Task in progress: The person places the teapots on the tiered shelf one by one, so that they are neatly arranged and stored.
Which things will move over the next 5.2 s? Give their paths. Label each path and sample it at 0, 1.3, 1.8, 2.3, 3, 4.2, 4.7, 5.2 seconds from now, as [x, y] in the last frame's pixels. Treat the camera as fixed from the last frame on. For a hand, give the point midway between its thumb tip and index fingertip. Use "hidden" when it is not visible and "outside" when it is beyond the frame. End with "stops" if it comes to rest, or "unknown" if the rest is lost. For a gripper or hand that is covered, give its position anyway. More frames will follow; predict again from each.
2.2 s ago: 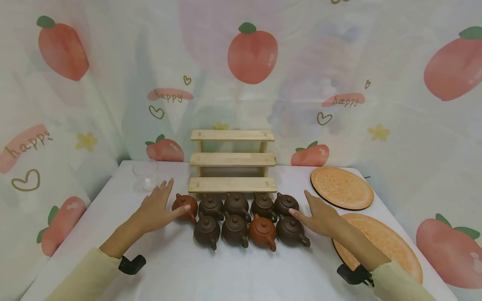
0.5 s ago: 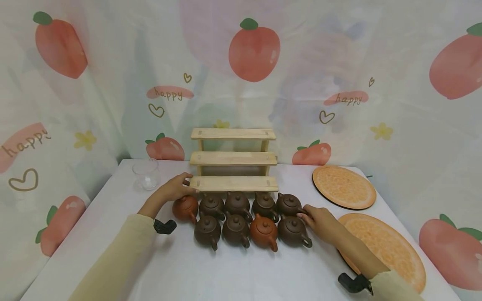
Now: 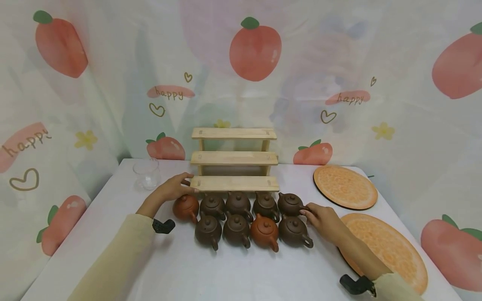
dark brown clay teapot: [290, 204] [291, 157] [277, 138] [266, 127] stops
right hand: [310, 214] [310, 170] [295, 148] [284, 136] [279, 135] [309, 225] [308, 245] [312, 245]

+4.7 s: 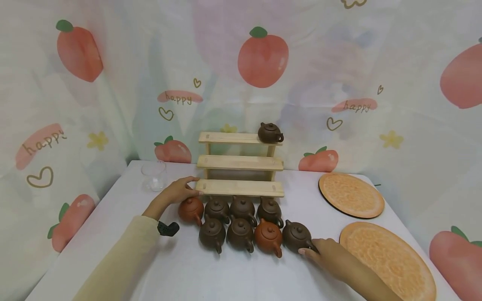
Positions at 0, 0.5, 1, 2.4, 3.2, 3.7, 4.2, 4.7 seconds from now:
dark brown clay teapot: [297, 237] [297, 236] [297, 236] [299, 220] [285, 183] [268, 161] [250, 140] [246, 132]
right hand: [312, 251] [316, 251] [316, 251] [318, 235] [303, 196] [286, 174] [266, 151] [259, 140]

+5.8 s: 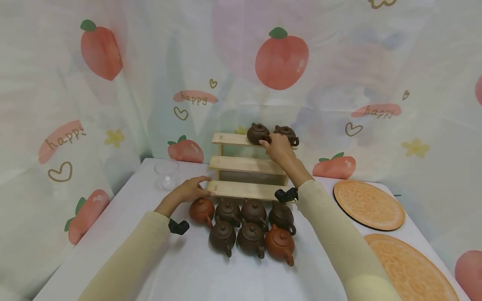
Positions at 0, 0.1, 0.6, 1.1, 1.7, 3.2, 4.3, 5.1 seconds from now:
dark brown clay teapot: [281, 215] [281, 215] [281, 215] [281, 215] [281, 215] [281, 208] [260, 179] [238, 142]
right hand: [272, 140] [272, 145] [285, 163] [300, 224] [302, 229] [299, 222] [278, 192] [253, 155]

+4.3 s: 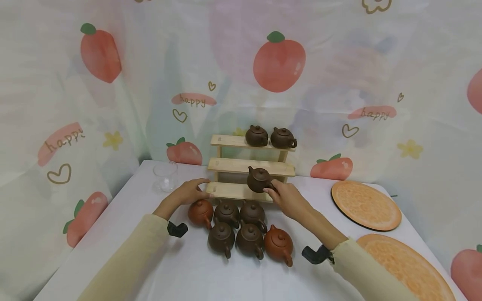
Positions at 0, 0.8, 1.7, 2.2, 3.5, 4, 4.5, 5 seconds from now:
dark brown clay teapot: [259, 180] [237, 144] [232, 133] stops
right hand: [277, 193] [252, 156] [244, 140] [244, 138] [285, 209] [295, 256] [301, 262] [301, 258]

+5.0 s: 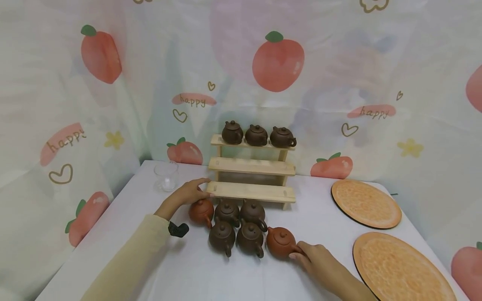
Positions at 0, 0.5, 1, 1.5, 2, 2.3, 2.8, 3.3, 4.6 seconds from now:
red-orange clay teapot: [281, 242] [286, 238] [287, 212] [289, 180] [284, 164] stops
right hand: [301, 257] [305, 252] [307, 226] [306, 194] [301, 178] [299, 174] [297, 175] [298, 176] [275, 225]

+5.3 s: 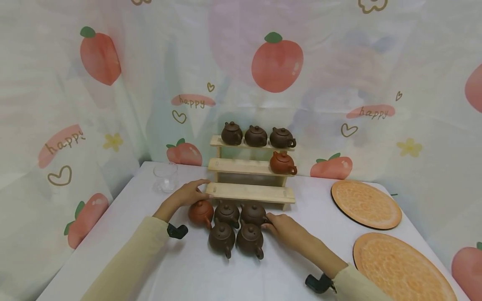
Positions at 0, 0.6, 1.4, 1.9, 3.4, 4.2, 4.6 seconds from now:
dark brown clay teapot: [254, 213] [257, 215] [257, 198] [256, 174] [255, 161] stops
right hand: [273, 226] [278, 227] [277, 211] [275, 188] [271, 172] [273, 216] [271, 262]

